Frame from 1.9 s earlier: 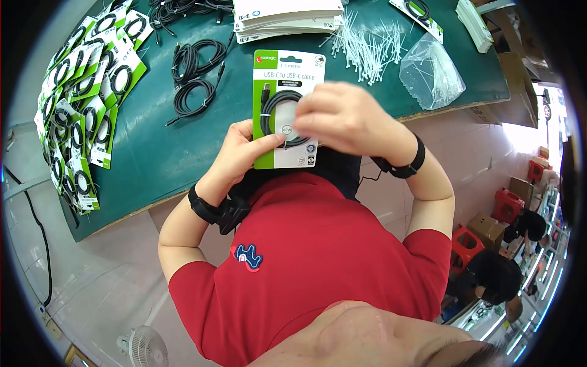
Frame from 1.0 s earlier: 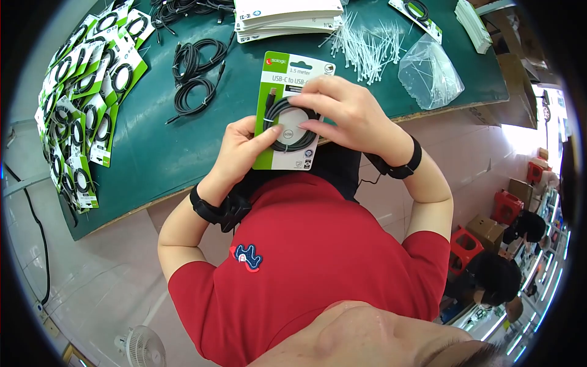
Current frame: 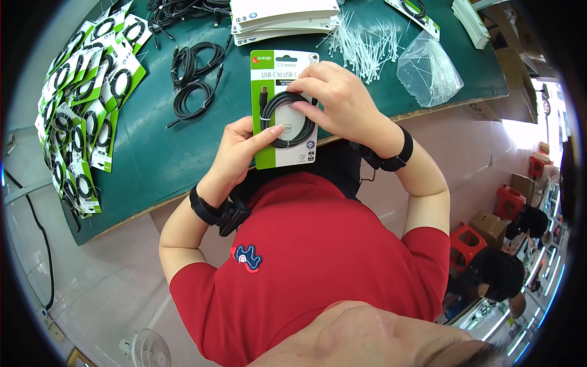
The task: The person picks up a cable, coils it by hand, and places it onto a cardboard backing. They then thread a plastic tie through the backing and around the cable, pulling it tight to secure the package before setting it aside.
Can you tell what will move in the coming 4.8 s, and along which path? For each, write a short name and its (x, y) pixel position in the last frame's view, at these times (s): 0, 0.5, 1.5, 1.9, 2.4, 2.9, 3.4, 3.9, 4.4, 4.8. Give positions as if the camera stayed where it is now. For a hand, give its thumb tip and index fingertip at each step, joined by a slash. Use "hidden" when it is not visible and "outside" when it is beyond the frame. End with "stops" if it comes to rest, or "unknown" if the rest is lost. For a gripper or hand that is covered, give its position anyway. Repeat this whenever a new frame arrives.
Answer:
green and white backing card with coiled cable: (286, 110) (285, 111) (270, 118) (271, 112) (259, 117) (281, 176) (307, 201) (308, 199) (268, 96) (270, 95)
white plastic zip tie: hidden hidden hidden hidden (358, 75) (338, 85) (303, 114) (298, 111) (281, 135) (279, 130)
left hand: (278, 130)/(281, 125) (279, 131)/(282, 126) (258, 138)/(264, 129) (263, 145)/(268, 126) (259, 157)/(262, 126) (279, 172)/(281, 152) (291, 192)/(297, 182) (290, 187)/(297, 174) (270, 138)/(263, 118) (271, 127)/(266, 109)
right hand: (300, 103)/(298, 89) (295, 100)/(296, 90) (378, 65)/(379, 64) (378, 59)/(376, 52) (375, 56)/(370, 59) (353, 58)/(352, 63) (304, 101)/(311, 99) (296, 121)/(301, 117) (302, 101)/(300, 96) (290, 120)/(288, 112)

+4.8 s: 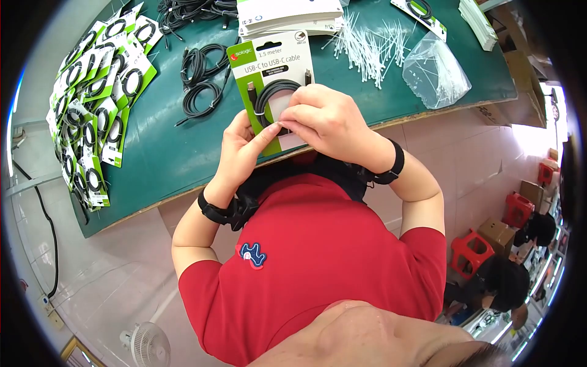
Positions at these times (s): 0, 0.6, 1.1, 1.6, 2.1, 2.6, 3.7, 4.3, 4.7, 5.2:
green and white backing card with coiled cable: (273, 95) (267, 96) (271, 92) (270, 88) (257, 77) (297, 89) (265, 85) (266, 89) stops
white plastic zip tie: (282, 128) (278, 121) (285, 121) (281, 115) (271, 111) hidden (293, 120) (281, 109) (280, 111) (278, 114)
left hand: (274, 126)/(270, 109) (264, 113)/(266, 104) (276, 119)/(272, 104) (273, 117)/(270, 101) (263, 111)/(257, 95) (274, 125)/(272, 106) (264, 105)/(269, 96) (263, 104)/(270, 99) stops
right hand: (291, 119)/(289, 110) (291, 125)/(286, 118) (294, 121)/(292, 113) (291, 112)/(288, 103) (297, 118)/(294, 129) (307, 97)/(288, 119) (296, 121)/(295, 117) (293, 110)/(296, 106) (293, 113)/(293, 108) (292, 118)/(291, 115)

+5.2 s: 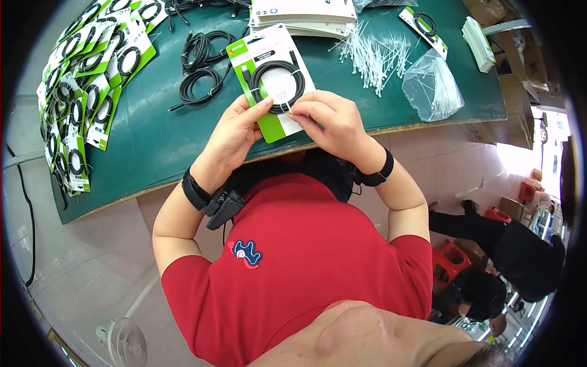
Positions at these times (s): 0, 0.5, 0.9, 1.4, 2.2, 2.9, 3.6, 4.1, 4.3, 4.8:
green and white backing card with coiled cable: (273, 83) (273, 83) (273, 82) (288, 81) (298, 94) (277, 82) (283, 100) (281, 101) (274, 106) (58, 44)
white plastic zip tie: (286, 108) (286, 111) (281, 109) (291, 113) (294, 119) (287, 117) (291, 134) (288, 136) (283, 139) hidden
left hand: (268, 99)/(273, 96) (268, 100)/(273, 95) (265, 98)/(272, 92) (275, 95)/(284, 89) (279, 104)/(292, 96) (278, 112)/(276, 97) (275, 108)/(272, 94) (273, 111)/(271, 96) (262, 116)/(260, 99) (61, 55)/(68, 47)
right hand: (298, 114)/(299, 111) (300, 119)/(299, 115) (313, 111)/(311, 99) (307, 124)/(305, 108) (312, 125)/(309, 105) (322, 99)/(323, 80) (303, 115)/(308, 81) (303, 120)/(296, 96) (304, 118)/(296, 93) (334, 98)/(327, 84)

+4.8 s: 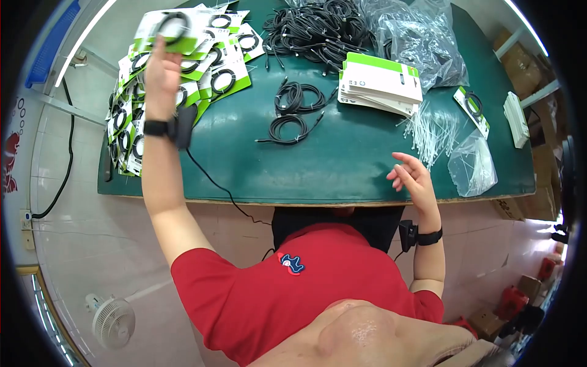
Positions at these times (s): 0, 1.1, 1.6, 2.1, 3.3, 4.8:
coiled black USB cable: (288, 129) (300, 144) (331, 158) (390, 130) (376, 155) (371, 131)
left hand: (171, 44)/(177, 40) (299, 158)/(301, 151) (330, 176)/(333, 166) (385, 155)/(378, 125) (374, 142)/(385, 126) (358, 127)/(373, 128)
right hand: (397, 169)/(393, 156) (384, 192)/(380, 184) (380, 193)/(376, 179) (428, 140)/(416, 118) (416, 136)/(389, 127) (404, 133)/(392, 146)

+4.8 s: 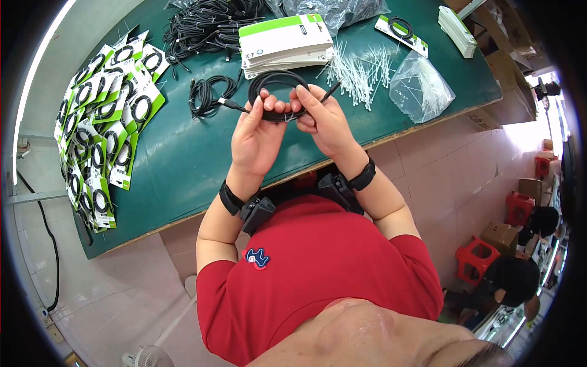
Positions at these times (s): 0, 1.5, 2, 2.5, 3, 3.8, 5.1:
coiled black USB cable: (278, 95) (304, 147) (301, 153) (303, 160) (294, 135) (284, 128) (286, 119)
left hand: (252, 99)/(268, 94) (296, 159)/(293, 149) (305, 165)/(301, 161) (316, 167)/(314, 162) (296, 138)/(299, 130) (261, 111)/(276, 102) (255, 99)/(271, 96)
right hand: (306, 83)/(299, 102) (306, 128)/(314, 147) (300, 142)/(308, 154) (296, 148)/(307, 159) (300, 124)/(301, 132) (297, 114)/(297, 127) (308, 87)/(287, 110)

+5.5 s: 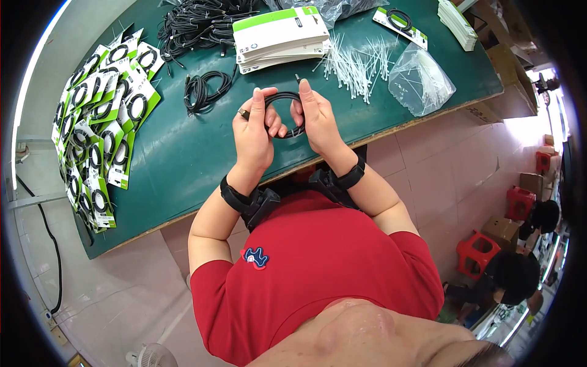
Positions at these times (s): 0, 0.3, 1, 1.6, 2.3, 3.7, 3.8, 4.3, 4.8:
left hand: (256, 93)/(276, 92) (260, 98)/(281, 95) (260, 90)/(289, 94) (234, 101)/(268, 129) (270, 100)/(279, 87) (267, 96)/(280, 93) (273, 100)/(282, 93) (275, 101)/(282, 93) (256, 96)/(266, 91)
right hand: (304, 84)/(298, 112) (307, 78)/(291, 99) (299, 87)/(283, 96) (314, 75)/(292, 82) (295, 89)/(286, 82) (303, 74)/(303, 109) (301, 76)/(303, 111) (295, 82)/(301, 114) (310, 103)/(303, 84)

